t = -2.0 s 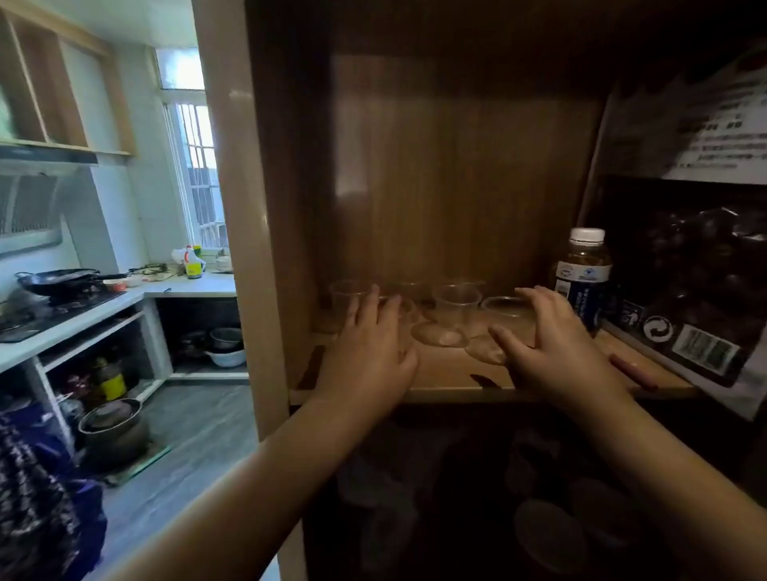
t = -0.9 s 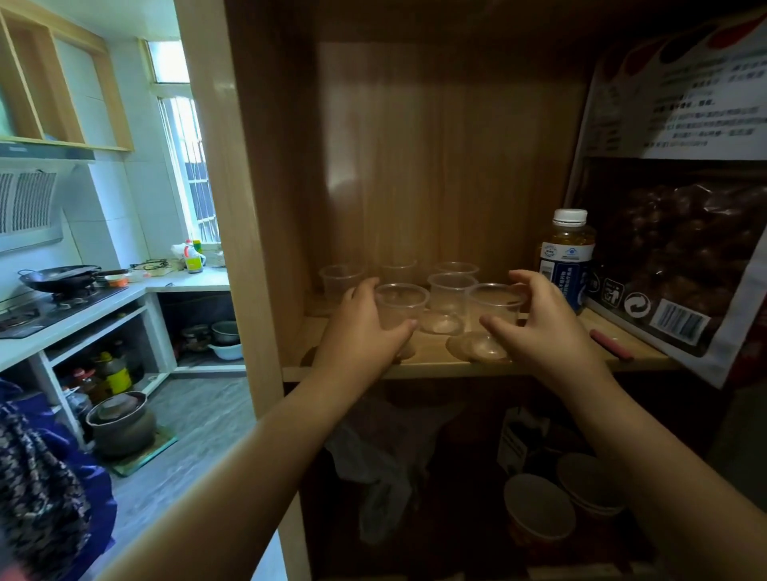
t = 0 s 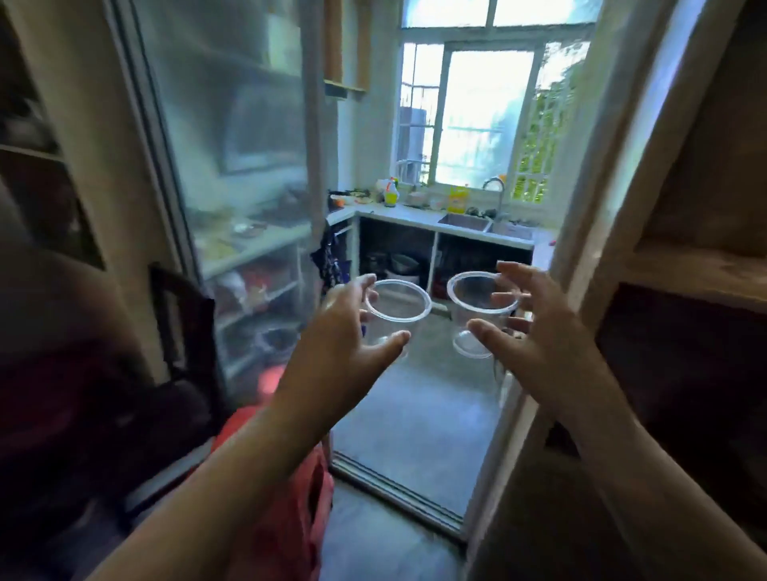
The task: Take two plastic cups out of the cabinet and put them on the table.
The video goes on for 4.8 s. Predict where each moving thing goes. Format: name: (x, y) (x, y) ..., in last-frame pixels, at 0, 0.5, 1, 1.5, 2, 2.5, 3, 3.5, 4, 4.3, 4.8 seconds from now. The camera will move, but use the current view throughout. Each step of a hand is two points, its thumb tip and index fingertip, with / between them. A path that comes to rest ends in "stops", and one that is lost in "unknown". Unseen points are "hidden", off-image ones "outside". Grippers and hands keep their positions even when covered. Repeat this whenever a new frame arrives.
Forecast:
clear plastic cup: (394, 315) outside outside outside outside outside outside outside outside outside hidden
clear plastic cup: (481, 311) (82, 338) (3, 323) outside outside outside outside outside outside outside hidden
left hand: (409, 333)/(380, 271) outside outside outside outside outside outside outside outside outside outside
right hand: (465, 325)/(491, 265) (69, 366)/(85, 288) outside/(2, 285) outside outside outside outside outside outside outside outside

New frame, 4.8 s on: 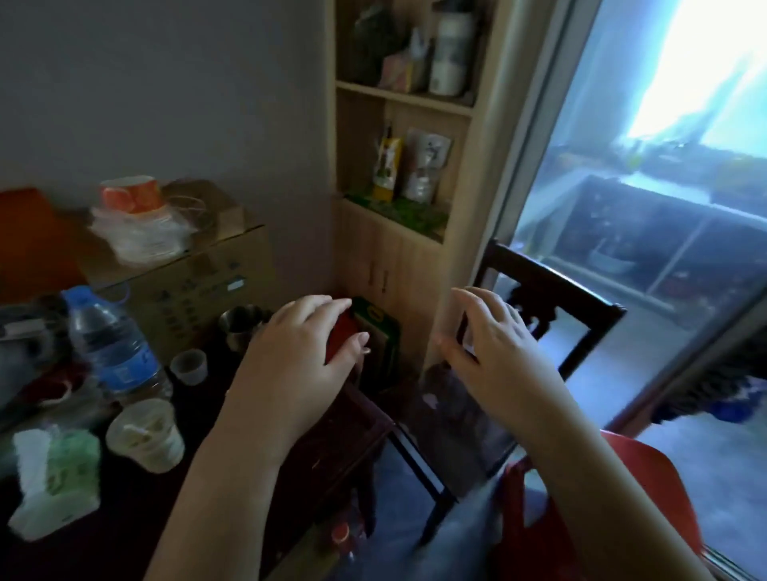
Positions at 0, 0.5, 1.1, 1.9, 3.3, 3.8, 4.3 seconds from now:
left hand: (369, 330)/(358, 288) outside unknown
right hand: (432, 331)/(450, 288) outside unknown

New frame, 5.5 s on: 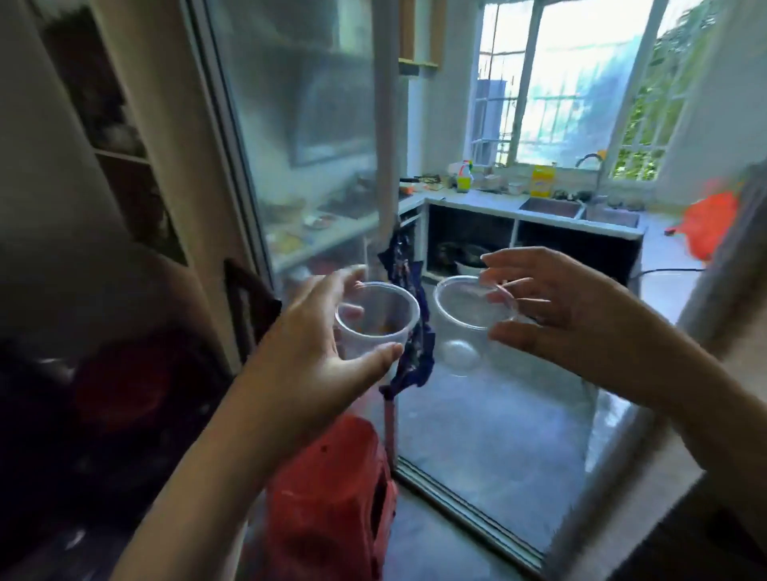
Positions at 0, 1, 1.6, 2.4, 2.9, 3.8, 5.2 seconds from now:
clear plastic cup: (375, 327) outside outside outside outside outside hidden
clear plastic cup: (470, 321) outside outside outside outside outside hidden
left hand: (404, 350)/(377, 263) outside outside outside outside outside (290, 361)/(411, 220)
right hand: (492, 335)/(479, 265) outside outside outside outside outside (304, 459)/(513, 334)

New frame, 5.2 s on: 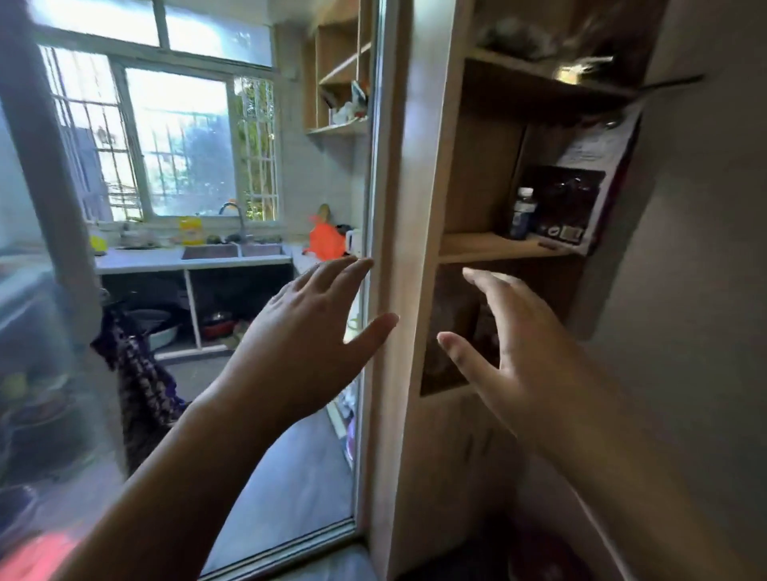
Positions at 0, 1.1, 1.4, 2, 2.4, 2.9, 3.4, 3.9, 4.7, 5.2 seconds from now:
clear plastic cup: hidden hidden hidden (443, 217) (441, 218) (458, 216) (491, 225) (413, 255) hidden hidden
clear plastic cup: hidden hidden (443, 224) (443, 224) (445, 222) (465, 221) (504, 217) (433, 244) outside hidden
left hand: (399, 313)/(375, 249) (493, 231)/(474, 207) (475, 213)/(462, 193) (450, 213)/(432, 197) (446, 216)/(425, 204) (465, 213)/(446, 200) (502, 223)/(480, 196) (431, 252)/(392, 222) unknown
right hand: (438, 328)/(458, 263) (501, 224)/(502, 203) (486, 212)/(483, 197) (447, 213)/(443, 203) (445, 215)/(440, 204) (465, 215)/(461, 200) (515, 217)/(500, 195) (456, 241)/(421, 217) unknown

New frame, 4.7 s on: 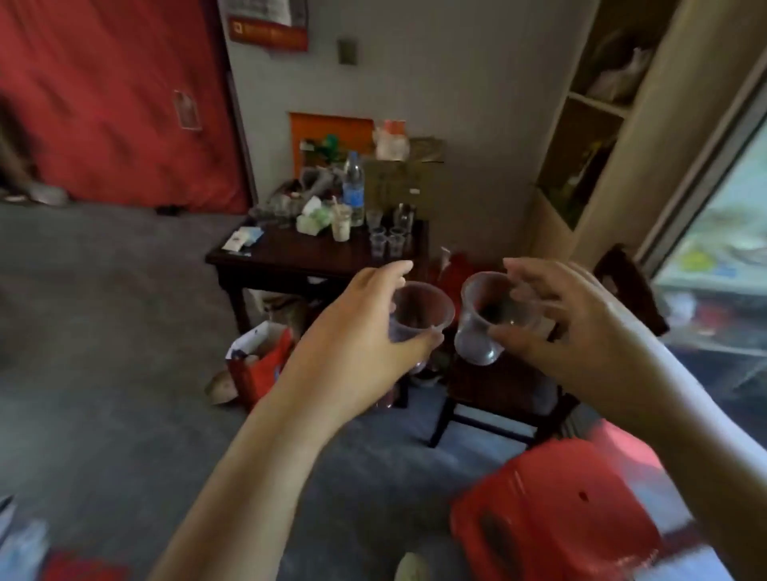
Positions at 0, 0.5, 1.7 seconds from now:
clear plastic cup: (418, 321) (410, 224) (380, 241)
clear plastic cup: (490, 315) (463, 224) (402, 241)
left hand: (448, 332)/(418, 250) (424, 225)/(410, 187) (383, 243)/(380, 227)
right hand: (494, 332)/(500, 256) (461, 221)/(467, 190) (393, 235)/(407, 226)

